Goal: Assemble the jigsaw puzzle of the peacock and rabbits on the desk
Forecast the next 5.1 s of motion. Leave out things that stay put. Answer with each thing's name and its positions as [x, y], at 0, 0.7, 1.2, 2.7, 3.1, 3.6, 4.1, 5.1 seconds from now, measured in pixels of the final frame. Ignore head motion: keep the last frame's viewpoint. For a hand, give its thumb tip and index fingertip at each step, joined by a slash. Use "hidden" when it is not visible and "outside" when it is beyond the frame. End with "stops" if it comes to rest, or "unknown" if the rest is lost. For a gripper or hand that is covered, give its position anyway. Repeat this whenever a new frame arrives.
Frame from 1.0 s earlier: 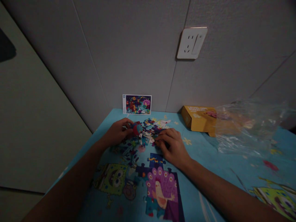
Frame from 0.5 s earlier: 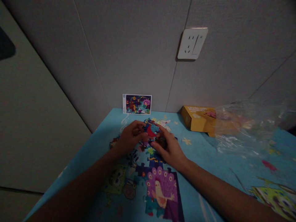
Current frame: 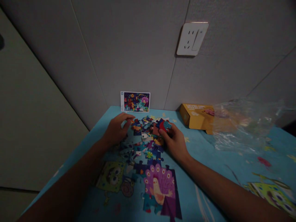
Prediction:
red and teal puzzle piece: [164, 126] [160, 129] [164, 132] stops
pink and purple puzzle piece: hidden [123, 132] [122, 133] [126, 120] [130, 119] hidden hidden hidden
left hand: [132, 121]/[135, 120] [117, 120]/[119, 119] [122, 147]/[124, 134] [127, 120]/[124, 114] [132, 123]/[129, 116] [128, 125]/[128, 124] [129, 130]/[134, 123] [136, 132]/[140, 134]
right hand: [160, 130]/[160, 125] [158, 129]/[160, 127] [156, 134]/[156, 131] [155, 139]/[153, 140] [155, 138]/[154, 140] [157, 136]/[156, 137] [149, 135]/[151, 121] [148, 146]/[144, 142]

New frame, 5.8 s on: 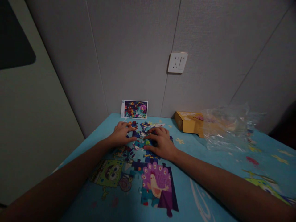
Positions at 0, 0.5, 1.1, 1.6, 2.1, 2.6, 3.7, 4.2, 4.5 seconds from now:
dark blue corner puzzle piece: [135, 126] [133, 129] [158, 133] [163, 145] [164, 151] [165, 153] [166, 155] stops
left hand: [136, 139]/[136, 130] [134, 130]/[134, 126] [142, 149]/[147, 142] [149, 200]/[157, 163] [142, 219]/[160, 171] [140, 214]/[158, 171] [148, 193]/[161, 167] [149, 190]/[161, 166] [149, 189]/[160, 166]
right hand: [143, 148]/[143, 139] [144, 146]/[146, 136] [159, 134]/[157, 126] [160, 145]/[160, 142] [161, 147]/[163, 147] [160, 147]/[164, 146] [164, 157]/[159, 153] stops

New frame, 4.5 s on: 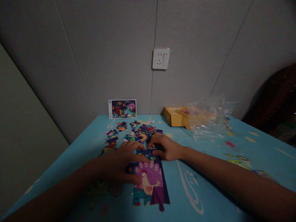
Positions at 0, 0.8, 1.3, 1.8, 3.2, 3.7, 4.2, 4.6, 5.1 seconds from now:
left hand: [141, 188]/[151, 163] [142, 180]/[150, 163] [141, 181]/[149, 163] [127, 181]/[126, 161] [129, 183]/[129, 163] [129, 182]/[129, 163] [129, 182]/[129, 162] [135, 147]/[134, 140] [133, 145]/[131, 142]
right hand: [154, 154]/[149, 151] [155, 156]/[153, 158] [156, 159]/[155, 161] [157, 160]/[155, 162] [152, 167]/[156, 169] [153, 165]/[158, 168] [153, 165]/[159, 167] [153, 165]/[159, 166] [151, 162]/[157, 165]

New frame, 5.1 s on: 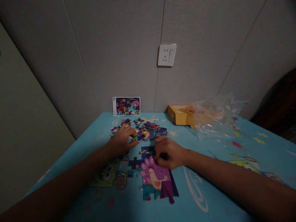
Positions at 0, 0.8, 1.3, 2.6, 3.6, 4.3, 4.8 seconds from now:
partly assembled peacock puzzle section: [154, 173] [154, 173] [154, 173] [154, 176] [159, 169] stops
lilac, teal and green puzzle piece: [133, 138] [137, 141] [138, 143] [137, 142] [144, 155] [144, 151] [143, 152]
left hand: [137, 142]/[135, 139] [142, 146]/[144, 129] [144, 148]/[147, 136] [138, 136]/[143, 135] [143, 147]/[141, 148] [145, 160]/[144, 146] [142, 162]/[144, 146]
right hand: [156, 159]/[161, 162] [151, 148]/[146, 134] [152, 150]/[143, 140] [152, 188]/[145, 181] [147, 164]/[144, 147] [147, 161]/[145, 145] [146, 162]/[145, 146]

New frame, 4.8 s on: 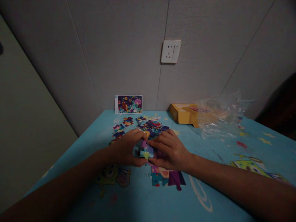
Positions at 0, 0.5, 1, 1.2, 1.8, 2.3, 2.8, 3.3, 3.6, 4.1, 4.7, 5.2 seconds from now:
lilac, teal and green puzzle piece: [146, 150] [147, 151] [138, 131] [137, 132] hidden hidden hidden hidden hidden hidden hidden hidden
purple puzzle piece with orange crescent: [147, 134] [147, 134] [147, 134] [147, 134] [149, 131] [155, 129] stops
left hand: [145, 160]/[147, 144] [144, 161]/[146, 145] [142, 135]/[135, 127] [130, 128]/[122, 121] [139, 138]/[140, 129] [138, 138]/[142, 132] [144, 137]/[145, 130] [143, 133]/[136, 137] [138, 130]/[136, 132] [143, 136]/[143, 127] [138, 132]/[137, 127] [130, 129]/[129, 122]
right hand: [149, 160]/[148, 145] [149, 160]/[148, 146] [151, 148]/[150, 136] [153, 144]/[152, 136] [151, 148]/[146, 139] [152, 145]/[150, 135] [152, 146]/[149, 139] [154, 140]/[153, 140] [155, 140]/[154, 140] [156, 140]/[152, 130] [156, 140]/[152, 134] [162, 133]/[162, 122]

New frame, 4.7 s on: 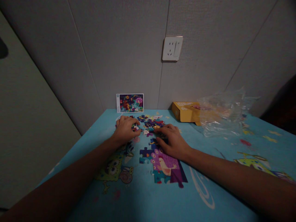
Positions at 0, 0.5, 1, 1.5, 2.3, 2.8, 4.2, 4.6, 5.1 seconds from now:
purple puzzle piece with orange crescent: [157, 128] [157, 128] [152, 133] [141, 136] hidden hidden hidden hidden hidden
left hand: [139, 130]/[139, 126] [132, 128]/[131, 121] [146, 140]/[150, 126] [144, 140]/[146, 135] [145, 137]/[147, 129] [144, 135]/[143, 130] [136, 126]/[135, 124] [145, 141]/[150, 132] [141, 132]/[144, 132]
right hand: [158, 138]/[154, 132] [163, 132]/[164, 120] [159, 135]/[155, 128] [159, 135]/[156, 133] [157, 135]/[156, 130] [158, 131]/[159, 130] [157, 131]/[161, 133] [157, 130]/[156, 124] [151, 125]/[150, 120]

